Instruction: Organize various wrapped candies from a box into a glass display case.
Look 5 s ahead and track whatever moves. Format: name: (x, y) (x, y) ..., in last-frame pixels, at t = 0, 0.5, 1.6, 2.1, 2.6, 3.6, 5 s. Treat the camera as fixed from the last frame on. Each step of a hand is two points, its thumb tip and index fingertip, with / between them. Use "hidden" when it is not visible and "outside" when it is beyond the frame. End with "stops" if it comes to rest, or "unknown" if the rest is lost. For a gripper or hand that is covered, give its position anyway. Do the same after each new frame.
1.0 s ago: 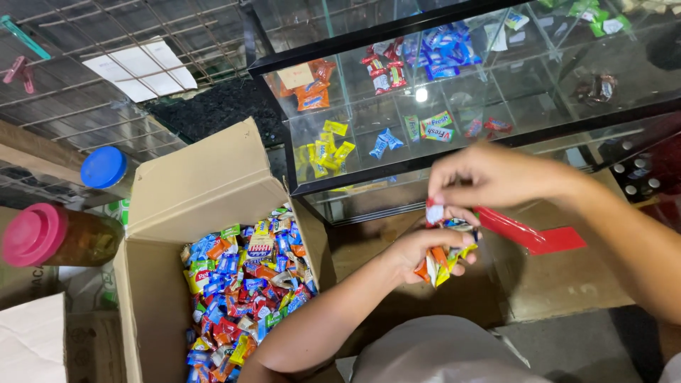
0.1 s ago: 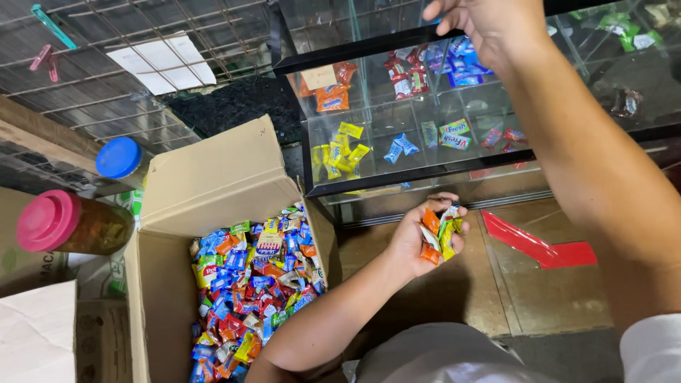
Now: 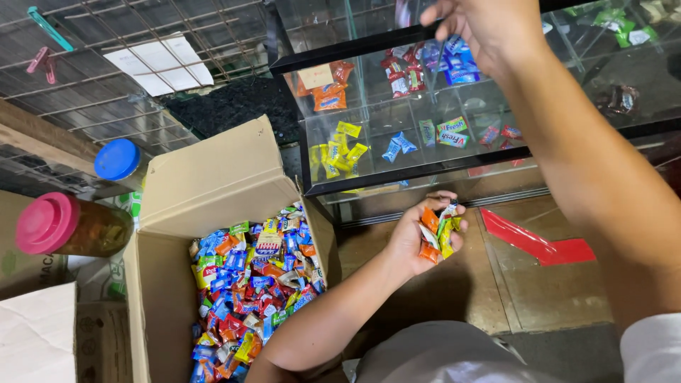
handful of assorted wrapped candies: (441, 234) (444, 247) (446, 245) (444, 243) (438, 242) (444, 241) (486, 237)
orange wrapped candy: (430, 219) (439, 230) (365, 41) hidden hidden hidden hidden
small white wrapped candy: (429, 236) (435, 245) (418, 286) (418, 286) (418, 286) (503, 240) hidden
left hand: (442, 204)/(448, 197) (445, 211)/(459, 219) (451, 215)/(459, 210) (452, 212)/(461, 208) (445, 210)/(451, 206) (452, 212)/(457, 206) (498, 209)/(503, 206)
right hand: outside (466, 223)/(439, 216) (381, 24)/(381, 27) (385, 14)/(382, 18) (496, 213)/(492, 219) (502, 239)/(496, 222) unknown

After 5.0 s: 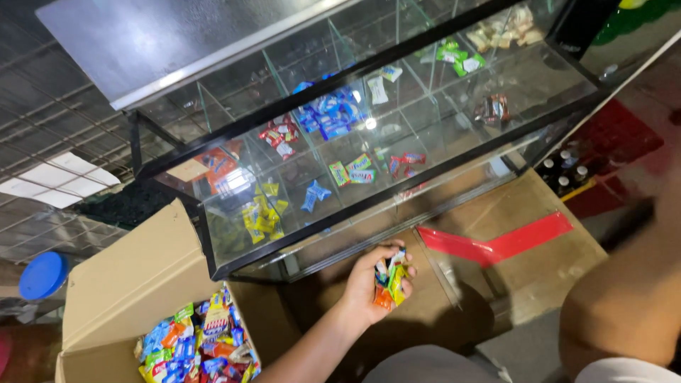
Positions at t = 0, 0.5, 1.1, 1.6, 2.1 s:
handful of assorted wrapped candies: (390, 280) (388, 273) (390, 286) (380, 294) (318, 340)
left hand: (393, 250)/(399, 244) (387, 243)/(394, 238) (389, 256)/(397, 248) (382, 265)/(390, 260) (312, 303)/(324, 299)

